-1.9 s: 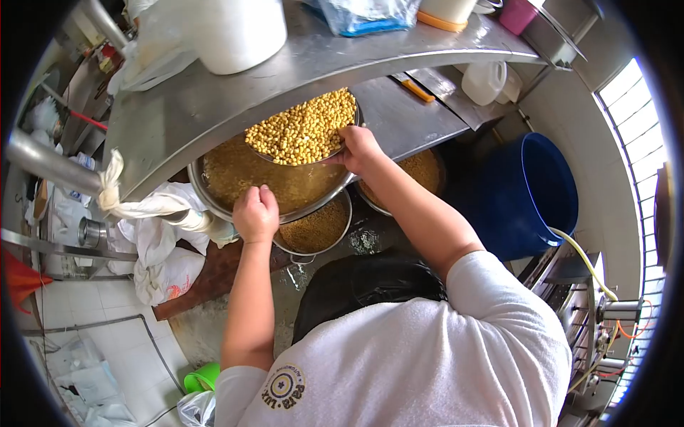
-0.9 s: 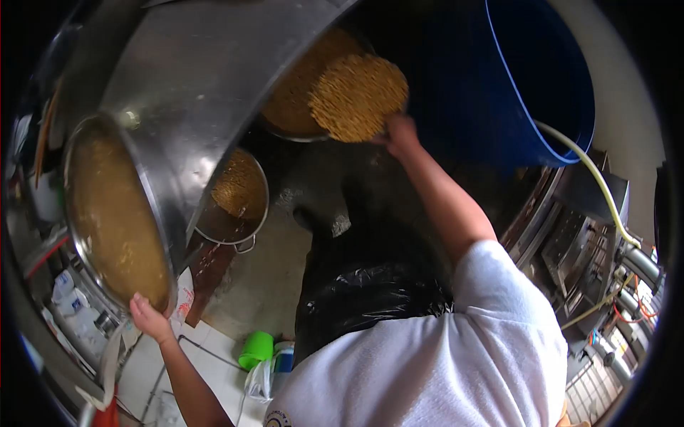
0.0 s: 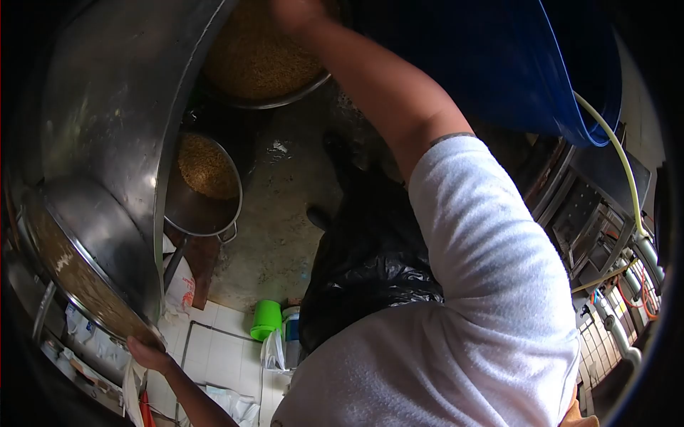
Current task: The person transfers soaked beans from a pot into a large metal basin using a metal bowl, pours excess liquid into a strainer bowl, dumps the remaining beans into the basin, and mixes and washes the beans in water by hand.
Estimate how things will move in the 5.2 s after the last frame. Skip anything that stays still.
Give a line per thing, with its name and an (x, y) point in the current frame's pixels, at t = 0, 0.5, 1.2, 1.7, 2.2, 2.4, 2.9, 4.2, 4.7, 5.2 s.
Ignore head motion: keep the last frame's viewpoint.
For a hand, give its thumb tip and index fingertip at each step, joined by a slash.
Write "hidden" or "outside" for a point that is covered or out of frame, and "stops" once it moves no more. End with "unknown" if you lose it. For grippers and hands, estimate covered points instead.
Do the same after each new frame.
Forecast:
small perforated steel bowl: (315, 3) outside (315, 192) (66, 346) (63, 326) (76, 324) (76, 324) (79, 331) (66, 341) (52, 307)
large steel washing basin: (91, 265) (94, 254) (90, 244) (102, 247) (102, 248) (103, 248) (113, 250) (106, 247) stops
left hand: (130, 338)/(131, 333) (129, 340)/(139, 337) (132, 341)/(136, 332) (137, 362)/(145, 359) (138, 364)/(146, 361) (137, 363)/(145, 361) (136, 357)/(143, 355) (137, 365)/(144, 363) (138, 367)/(145, 364) (146, 371)/(146, 366)
right hand: outside (322, 11)/outside (380, 243)/(369, 225) unknown

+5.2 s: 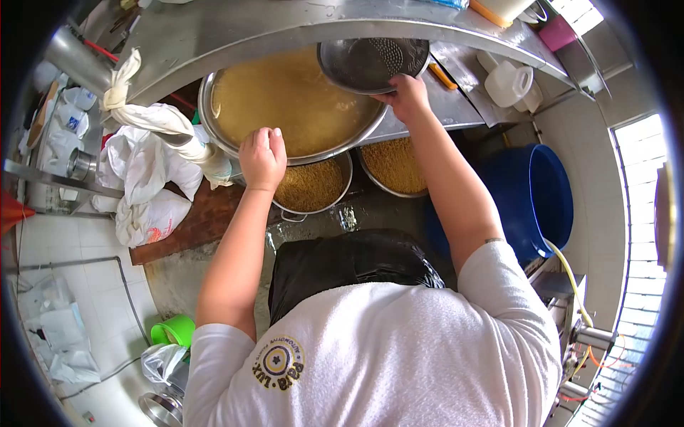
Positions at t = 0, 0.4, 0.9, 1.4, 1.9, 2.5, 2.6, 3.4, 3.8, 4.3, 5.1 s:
small perforated steel bowl: (373, 64) (447, 169) (401, 234) (391, 218) (363, 170) (354, 193) (352, 195) (346, 193) (365, 193) (407, 204) (376, 107)
steel stockpot with handles: (311, 185) (311, 185) (311, 185) (331, 184) (347, 187) (358, 196) (358, 195) (353, 193) (334, 186) (299, 180) (299, 180)
large steel washing basin: (294, 102) (302, 112) (302, 112) (302, 112) (302, 112) (302, 112) (302, 112) (302, 112) (302, 112) (302, 112) (266, 96)
left hand: (279, 134)/(273, 137) (289, 223)/(277, 209) (285, 197)/(270, 199) (290, 192)/(287, 191) (313, 186)/(311, 183) (334, 189)/(331, 192) (335, 189)/(332, 192) (335, 180)/(331, 180) (312, 174)/(306, 171) (290, 197)/(283, 191) (238, 117)/(234, 127)
right hand: (393, 78)/(396, 70) (458, 199)/(451, 195) (415, 252)/(412, 252) (404, 237)/(406, 233) (374, 185)/(371, 166) (364, 207)/(369, 195) (362, 208)/(365, 199) (361, 211)/(359, 203) (382, 215)/(381, 204) (420, 235)/(421, 222) (401, 150)/(401, 141)

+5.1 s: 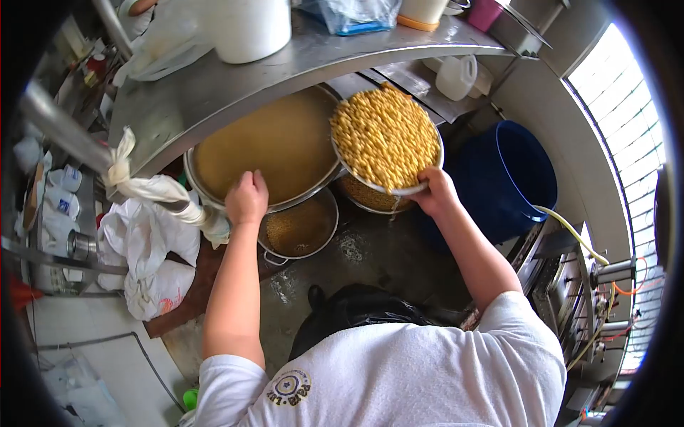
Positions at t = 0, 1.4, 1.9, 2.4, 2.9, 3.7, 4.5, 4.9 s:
small perforated steel bowl: (387, 140) (321, 88) (412, 138) (406, 241) (386, 259) (392, 270) (397, 276) (402, 276)
steel stockpot with handles: (300, 225) (300, 225) (300, 225) (300, 225) (306, 227) (317, 223) (330, 223) (341, 230)
large steel washing basin: (267, 147) (271, 148) (275, 143) (291, 146) stops
left hand: (257, 172)/(254, 183) (255, 178)/(250, 172) (260, 171)/(250, 170) (324, 200)/(312, 182) (282, 250)/(273, 259) (282, 225)/(289, 232) (308, 222)/(311, 229) (323, 220)/(326, 226)
right hand: (418, 174)/(412, 165) (335, 94)/(331, 76) (430, 169)/(427, 164) (423, 262)/(422, 257) (405, 272)/(407, 265) (411, 283)/(412, 274) (414, 287)/(416, 278) (416, 287)/(418, 279)

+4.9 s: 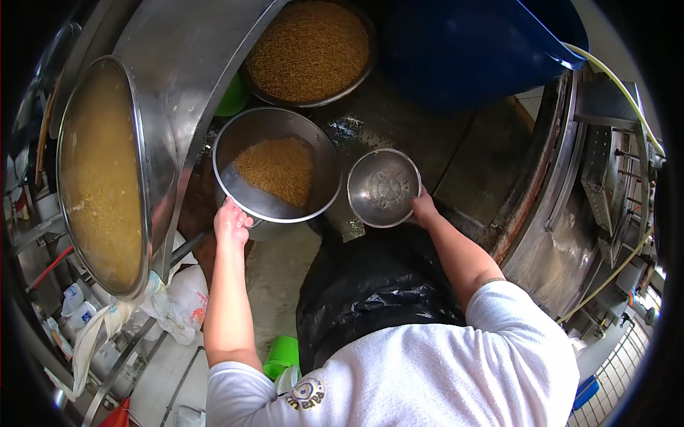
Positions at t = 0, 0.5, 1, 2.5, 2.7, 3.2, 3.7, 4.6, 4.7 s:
small perforated steel bowl: (384, 188) (379, 215) (358, 318) (308, 403) (303, 413) (297, 421) (366, 322) (126, 284) (63, 260)
steel stockpot with handles: (277, 165) (287, 261) (281, 405) outside outside outside outside (259, 403) (254, 402)
left hand: (228, 195)/(233, 204) (218, 308)/(225, 322) outside unknown
right hand: (408, 200)/(409, 181) (405, 225)/(400, 197) (379, 327)/(369, 301) (328, 403)/(302, 388) (321, 413)/(291, 399) (325, 418)/(294, 405) (402, 316)/(381, 300) (224, 325)/(188, 244) (99, 285)/(72, 203)

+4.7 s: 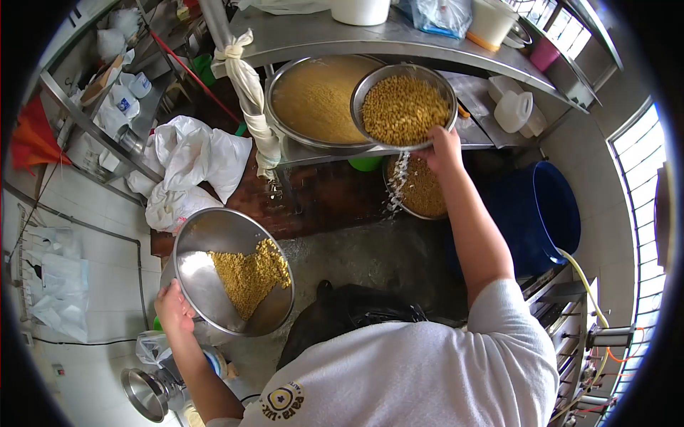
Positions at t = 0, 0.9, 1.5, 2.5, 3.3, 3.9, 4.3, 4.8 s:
small perforated steel bowl: (404, 107) (350, 71) (436, 223) (291, 290) (235, 261) (249, 276) (261, 286) (371, 301)
steel stockpot with handles: (233, 272) (235, 264) (291, 307) (231, 414) outside (212, 420) (248, 420) (299, 302)
left hand: (173, 279)/(173, 289) (175, 280)/(175, 290) (186, 288)/(186, 295) (164, 409)/(150, 417) (233, 425)/outside (245, 416)/(240, 424) (214, 412)/(207, 410) (200, 313)/(204, 319)
right hand: (428, 132)/(430, 118) (391, 80)/(371, 59) (448, 247)/(466, 228) (309, 300)/(308, 267) (257, 263)/(257, 243) (252, 265)/(252, 250) (290, 294)/(283, 270) (396, 314)/(392, 293)

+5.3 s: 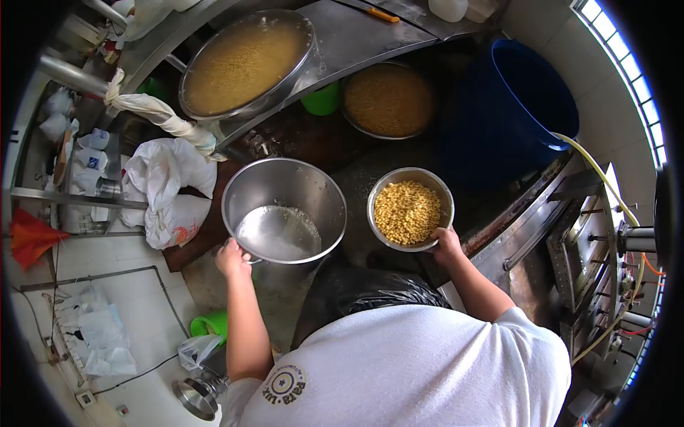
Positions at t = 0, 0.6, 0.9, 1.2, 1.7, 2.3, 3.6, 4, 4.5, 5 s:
small perforated steel bowl: (410, 209) (406, 178) (374, 111) (310, 30) (240, 31) hidden (412, 138) (397, 123) (368, 113) hidden
steel stockpot with handles: (284, 211) (314, 143) (308, 139) stops
large steel washing basin: (248, 66) (248, 66) (248, 66) (234, 74) (243, 75) (244, 73) (251, 65) stops
left hand: (234, 236)/(234, 239) (277, 160)/(279, 164) (260, 165)/(256, 169) (217, 88)/(210, 92) (215, 85)/(213, 94) (215, 84)/(214, 95) (224, 83)/(220, 97) stops
right hand: (434, 235)/(434, 217) (420, 205)/(423, 198) (392, 136)/(397, 127) (337, 36)/(344, 26) (241, 8)/(244, 1) (249, 6)/outside (422, 149)/(426, 151) (411, 133)/(414, 132) (386, 120)/(390, 120) (328, 32)/(333, 28)

